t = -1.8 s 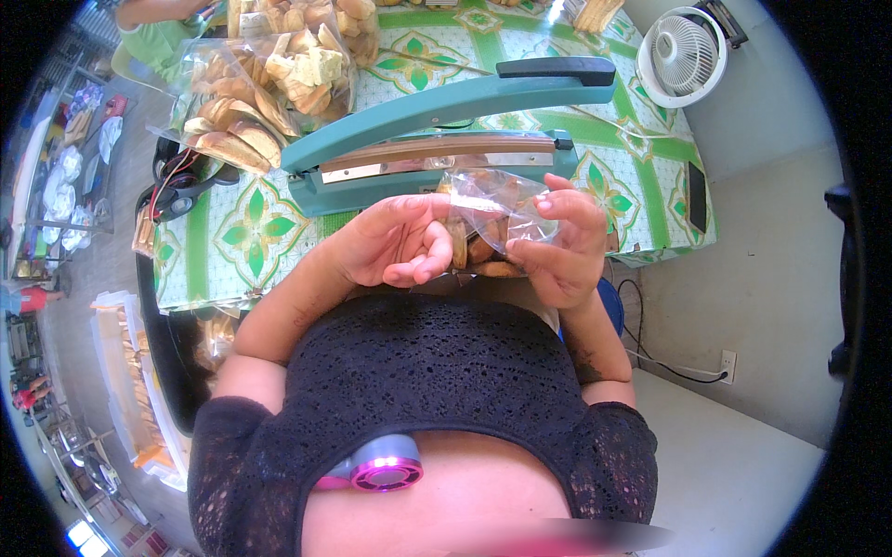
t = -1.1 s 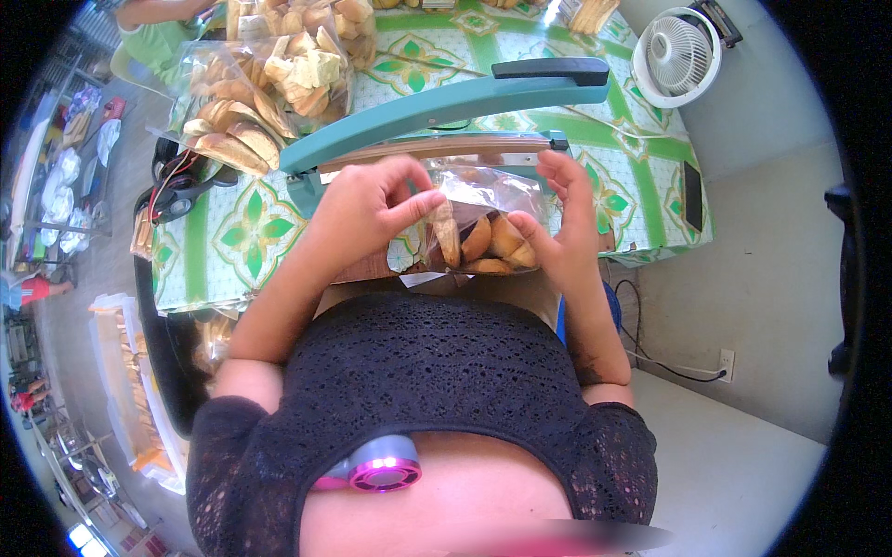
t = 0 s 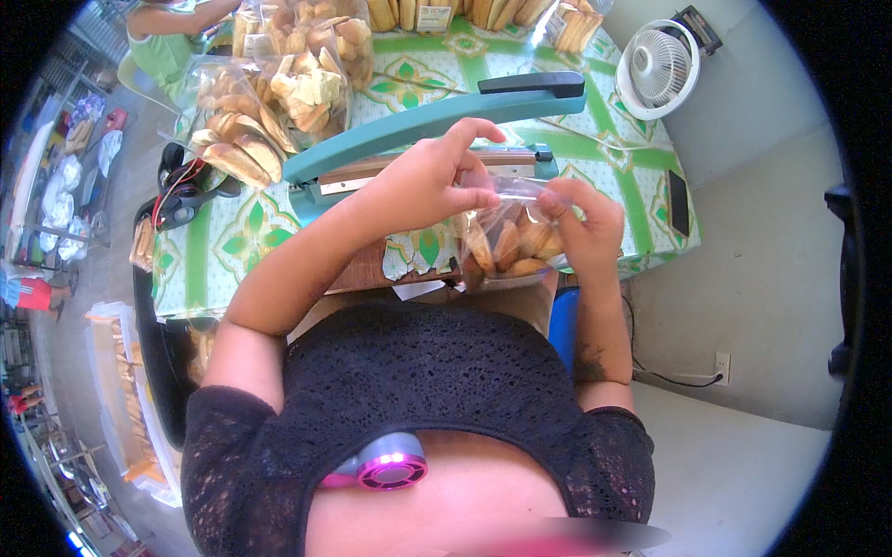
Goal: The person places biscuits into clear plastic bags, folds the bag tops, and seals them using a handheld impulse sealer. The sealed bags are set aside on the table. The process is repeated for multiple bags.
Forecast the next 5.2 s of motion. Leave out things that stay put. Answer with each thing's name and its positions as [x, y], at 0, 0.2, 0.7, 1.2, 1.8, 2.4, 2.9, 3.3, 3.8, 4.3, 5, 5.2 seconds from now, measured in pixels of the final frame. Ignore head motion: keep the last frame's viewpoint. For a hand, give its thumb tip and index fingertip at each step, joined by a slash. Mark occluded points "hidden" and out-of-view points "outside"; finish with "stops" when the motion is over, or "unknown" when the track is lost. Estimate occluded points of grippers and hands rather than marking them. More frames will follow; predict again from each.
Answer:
teal impulse sealer: [422, 145] [422, 145] [422, 145] [422, 145] [422, 145] [431, 164] [431, 171] [434, 175] stops
left hand: [488, 197]/[497, 136] [490, 167]/[486, 129] [463, 123]/[464, 123] [485, 157]/[481, 156] [488, 163]/[485, 166] [495, 143]/[493, 153] [487, 150]/[491, 150] [486, 152]/[489, 151] [486, 153]/[486, 148] [487, 151]/[489, 150] [478, 149]/[486, 152] [475, 149]/[484, 152]
right hand: [540, 196]/[541, 188] [531, 155]/[529, 156] [504, 146]/[506, 145] [503, 145]/[506, 137] [579, 103]/[582, 94] [499, 105]/[509, 114] [509, 104]/[517, 91] [552, 213]/[533, 203] [533, 226]/[533, 215] [509, 88]/[521, 90] [488, 109]/[514, 126] [487, 108]/[512, 125]

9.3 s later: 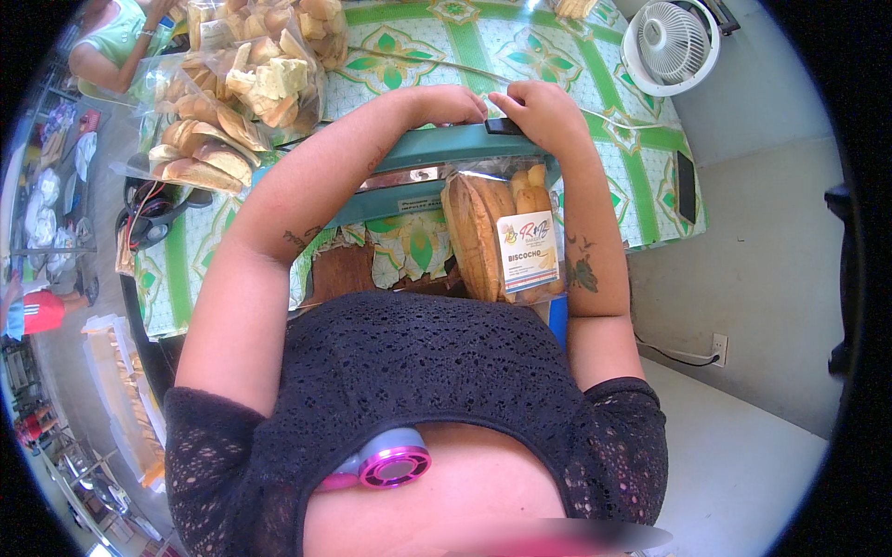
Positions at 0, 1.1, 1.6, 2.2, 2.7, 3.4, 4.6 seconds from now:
clear labelled bag of biscuits: [505, 231] [504, 231] [507, 232] [503, 241] [485, 250] [481, 249] [473, 266]
teal impulse sealer: [421, 167] [420, 169] [406, 171] [418, 143] stops
left hand: [480, 128]/[480, 134] [487, 118]/[477, 122] [495, 192]/[488, 209] [467, 293]/[449, 184] [460, 249]/[450, 186] [452, 239]/[440, 222] [455, 236]/[463, 212]
right hand: [495, 97]/[512, 108] [494, 98]/[511, 110] [502, 95]/[513, 107] [550, 223]/[564, 190] [513, 235]/[520, 211] [507, 236]/[515, 225] [490, 233]/[486, 218]

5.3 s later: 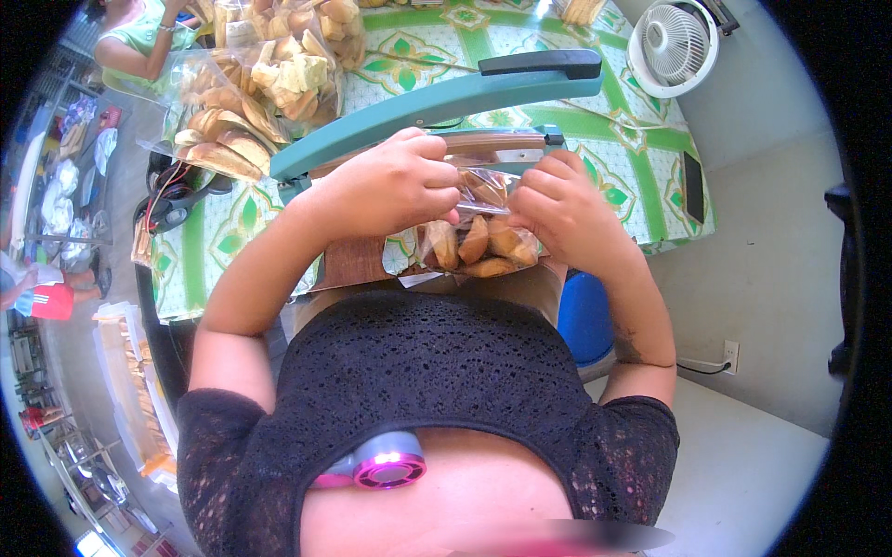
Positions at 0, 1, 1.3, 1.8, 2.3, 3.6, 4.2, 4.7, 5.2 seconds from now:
clear labelled bag of biscuits: [481, 230] [488, 223] [489, 223] [451, 251] [162, 360] hidden hidden hidden hidden
left hand: [450, 225]/[431, 206] [388, 171]/[474, 204] [419, 192]/[478, 207] [334, 279]/[435, 253] [147, 424]/[145, 358] [451, 241]/[475, 220] [502, 250]/[528, 225] [338, 8]/outside [319, 16]/[313, 15]
right hand: [501, 224]/[523, 211] [614, 233]/[542, 173] [609, 228]/[540, 171] [565, 271]/[504, 178] [259, 355]/[204, 314] [446, 226]/[428, 163] [493, 228]/[495, 169] [411, 149]/[405, 102] [415, 159]/[406, 124]

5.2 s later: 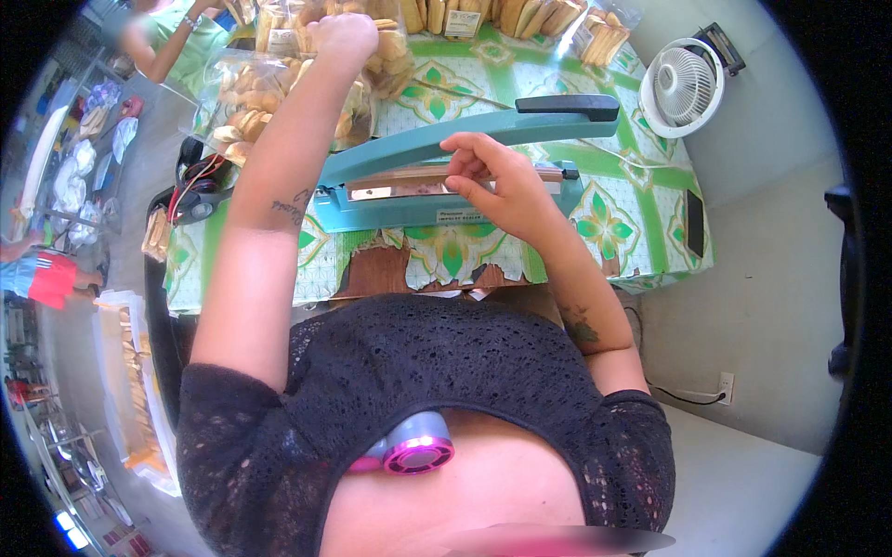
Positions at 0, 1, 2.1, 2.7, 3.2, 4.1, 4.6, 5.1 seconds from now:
clear bag of biscuits: [369, 58] [542, 42] [518, 227] [497, 225] [491, 228] stops
left hand: [364, 37]/[358, 35] outside [498, 295]/[471, 164] [444, 198]/[482, 156] [462, 177]/[470, 171] [497, 261]/[491, 186] [489, 230]/[462, 206] [479, 218]/[474, 204]
right hand: [451, 182]/[447, 149] [572, 184]/[684, 132] [494, 291]/[564, 211] [579, 223]/[554, 168] [536, 180]/[532, 171] [521, 257]/[537, 186] [530, 237]/[541, 228] [527, 236]/[532, 227]

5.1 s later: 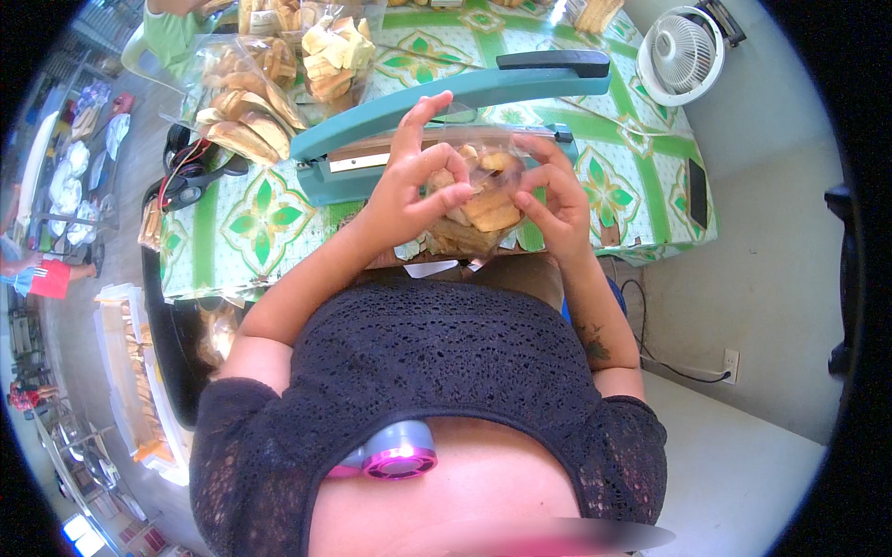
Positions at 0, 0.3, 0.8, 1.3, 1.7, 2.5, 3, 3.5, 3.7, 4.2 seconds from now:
clear bag of biscuits: [482, 198] [482, 198] [491, 198] [492, 202] [491, 200] [488, 195] [482, 194] [480, 221] [478, 225] [474, 225]
left hand: [463, 181]/[457, 167] [445, 143]/[445, 122] [459, 147]/[455, 154] [466, 189]/[466, 157] [488, 209]/[474, 150] [475, 200]/[439, 190] [449, 162]/[461, 140] [519, 192]/[547, 177] [520, 183]/[543, 169] [513, 194]/[547, 185]
right hand: [516, 199]/[522, 189] [532, 166]/[529, 146] [541, 155]/[540, 157] [539, 177]/[532, 171] [505, 209]/[526, 153] [524, 213]/[544, 207] [513, 206]/[535, 188] [513, 215]/[541, 192] [518, 206]/[538, 193] [510, 207]/[530, 189]

